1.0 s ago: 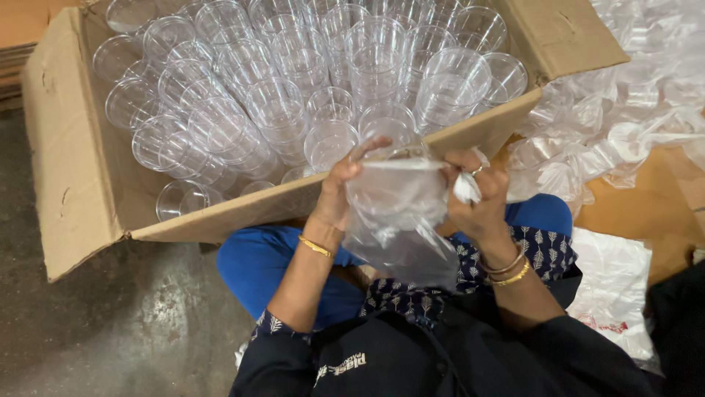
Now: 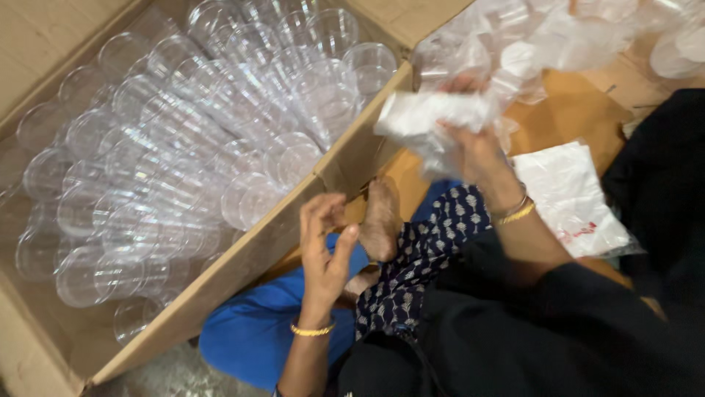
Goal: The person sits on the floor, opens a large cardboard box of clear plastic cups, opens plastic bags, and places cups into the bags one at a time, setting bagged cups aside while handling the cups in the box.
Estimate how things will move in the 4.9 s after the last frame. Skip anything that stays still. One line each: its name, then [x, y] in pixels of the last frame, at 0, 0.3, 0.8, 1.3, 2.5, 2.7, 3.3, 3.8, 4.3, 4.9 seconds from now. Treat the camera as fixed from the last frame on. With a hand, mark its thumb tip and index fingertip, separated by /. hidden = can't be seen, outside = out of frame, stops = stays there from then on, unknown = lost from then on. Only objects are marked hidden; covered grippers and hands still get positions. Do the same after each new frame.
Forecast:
bunch of thin plastic bags: [432, 124] [396, 202] [381, 217] [393, 216] [385, 119] [382, 125] [414, 182] [459, 84] [379, 209] [382, 222]
clear plastic cup: [518, 78] [587, 36] [587, 36] [587, 36] [587, 36] [587, 36] [587, 36] [587, 36] [587, 36] hidden
clear plastic cup: [327, 95] [327, 95] [327, 95] [327, 95] [327, 95] [325, 85] [410, 247] hidden hidden hidden
left hand: [358, 227]/[342, 197] [373, 214]/[347, 186] [357, 209]/[344, 200] [402, 237]/[382, 215] [305, 107]/[281, 92] [308, 93]/[287, 84] [400, 239]/[400, 203] [356, 187]/[342, 156] [341, 193]/[334, 182] [358, 199]/[353, 198]
right hand: [443, 128]/[458, 87] [382, 187]/[390, 172] [372, 187]/[386, 176] [390, 181]/[389, 180] [377, 83]/[385, 76] [369, 86]/[374, 80] [399, 149]/[394, 143] [457, 89]/[472, 48] [383, 173]/[390, 161] [369, 179]/[374, 173]

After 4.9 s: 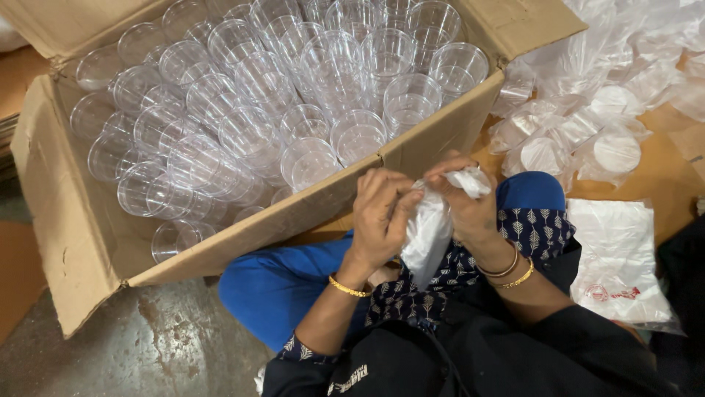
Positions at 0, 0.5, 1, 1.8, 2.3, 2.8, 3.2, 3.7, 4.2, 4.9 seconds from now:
bunch of thin plastic bags: [430, 223] [426, 218] [414, 223] [416, 228] [415, 230] [409, 253] [407, 177] [405, 133] [438, 194] [566, 156]
clear plastic cup: [332, 64] [332, 64] [332, 64] [332, 64] [332, 64] [332, 64] [332, 64] [350, 80] [441, 253] [556, 156]
short stack of clear cups: [310, 164] [310, 164] [310, 164] [310, 164] [310, 164] [310, 164] [310, 164] [310, 164] [310, 164] [318, 152]
left hand: [416, 194]/[411, 192] [414, 191]/[410, 189] [396, 196]/[401, 194] [401, 183]/[398, 187] [409, 197]/[402, 196] [358, 193]/[355, 192] [329, 147]/[315, 132] [319, 79]/[318, 76] [426, 243]/[445, 217] [327, 165]/[290, 141]
right hand: [427, 179]/[434, 174] [436, 175]/[443, 170] [427, 175]/[428, 190] [413, 184]/[416, 185] [417, 178]/[419, 183] [413, 186]/[410, 194] [420, 121]/[421, 123] [383, 93]/[383, 90] [418, 156]/[406, 151] [572, 111]/[594, 80]

